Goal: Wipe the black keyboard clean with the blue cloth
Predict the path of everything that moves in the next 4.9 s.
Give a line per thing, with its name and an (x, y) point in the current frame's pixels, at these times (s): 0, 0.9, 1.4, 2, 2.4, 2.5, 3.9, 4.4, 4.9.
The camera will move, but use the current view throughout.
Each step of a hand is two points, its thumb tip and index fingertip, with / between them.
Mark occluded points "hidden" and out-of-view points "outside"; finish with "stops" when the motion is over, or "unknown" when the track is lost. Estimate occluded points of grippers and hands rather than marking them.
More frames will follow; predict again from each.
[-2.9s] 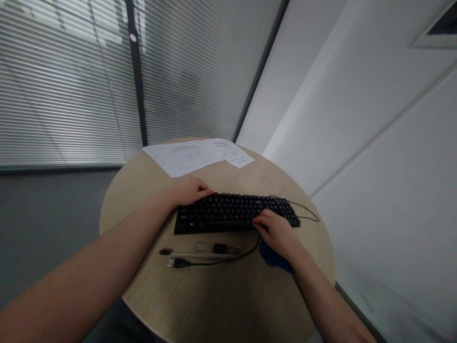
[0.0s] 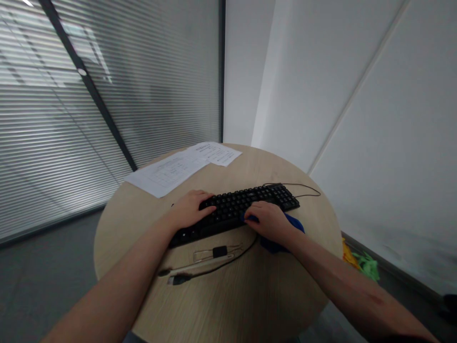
blue cloth: (280, 238) (276, 243) (277, 244) (265, 228) (271, 247) (275, 245) (251, 255) (246, 257) (248, 264)
left hand: (215, 206)/(216, 199) (202, 198)/(200, 200) (204, 200)/(200, 205) (204, 201)/(201, 204) (204, 201)/(200, 206) (205, 201)/(200, 206) (201, 198)/(199, 203) stops
right hand: (248, 221)/(246, 219) (246, 223)/(242, 220) (238, 225)/(237, 226) (206, 234)/(211, 235) (238, 226)/(238, 226) (243, 225)/(243, 224) (198, 237)/(197, 237) (189, 242)/(189, 241) (177, 249)/(182, 247)

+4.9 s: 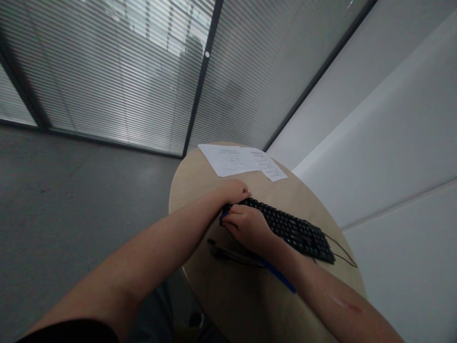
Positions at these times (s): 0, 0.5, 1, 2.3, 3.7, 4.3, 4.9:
blue cloth: (281, 276) (281, 275) (278, 271) (281, 273) (283, 273) (278, 269) (327, 275)
left hand: (250, 194)/(243, 197) (251, 195)/(243, 198) (251, 194)/(244, 198) (252, 194)/(243, 198) (252, 194)/(243, 197) (249, 192)/(241, 195) (246, 184)/(241, 190)
right hand: (223, 223)/(224, 223) (234, 228)/(234, 230) (237, 222)/(235, 223) (240, 228)/(241, 231) (246, 232)/(245, 234) (247, 229)/(245, 232) (390, 262)/(382, 255)

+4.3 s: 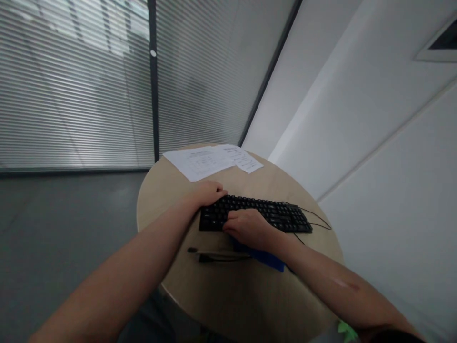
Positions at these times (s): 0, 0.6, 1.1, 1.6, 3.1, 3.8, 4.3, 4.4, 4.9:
blue cloth: (266, 257) (311, 249) (282, 249) (308, 260) (302, 285) stops
left hand: (226, 192)/(221, 197) (222, 185)/(219, 192) (217, 178)/(214, 185) (209, 168)/(206, 178) (198, 260)/(203, 262) (214, 249)/(216, 250) (212, 220)/(213, 220) (212, 219)/(213, 220) (219, 210)/(220, 211)
right hand: (229, 229)/(228, 232) (347, 223)/(342, 218) (281, 257)/(287, 234) (315, 265)/(311, 253) (313, 238)/(306, 233) (317, 234)/(310, 228) (297, 250)/(295, 227) (296, 251)/(293, 229) (301, 232)/(291, 220)

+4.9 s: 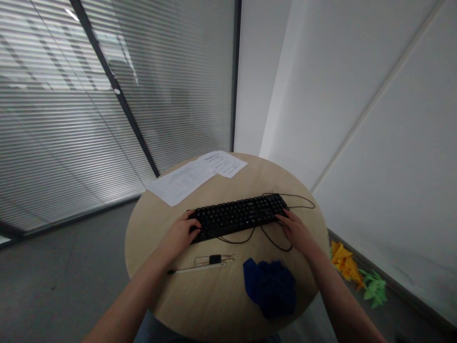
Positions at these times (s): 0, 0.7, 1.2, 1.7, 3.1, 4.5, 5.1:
black keyboard: (240, 214) (240, 203) (240, 202) (250, 205) (274, 190) (281, 186) (281, 186)
left hand: (197, 230)/(200, 230) (205, 209)/(206, 206) (206, 206)/(207, 205) (225, 218)/(228, 217) (259, 228)/(265, 219) (175, 223)/(177, 221) (177, 226)/(179, 224)
right hand: (286, 226)/(276, 216) (280, 203)/(275, 197) (265, 225)/(262, 211) (263, 205)/(263, 197) (280, 225)/(278, 206) (264, 218)/(261, 211) (268, 219)/(264, 211)

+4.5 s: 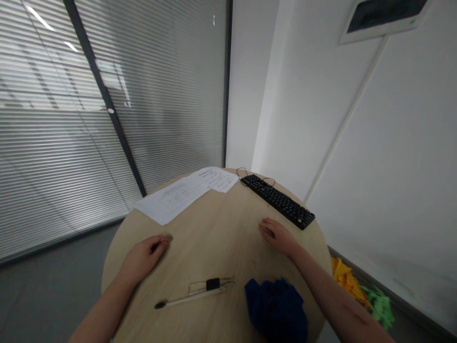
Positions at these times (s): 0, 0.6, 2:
left hand: (167, 244)/(169, 243) (170, 248)/(172, 245) (190, 306)/(198, 274)
right hand: (264, 233)/(259, 226) (267, 233)/(263, 225) (290, 339)/(268, 299)

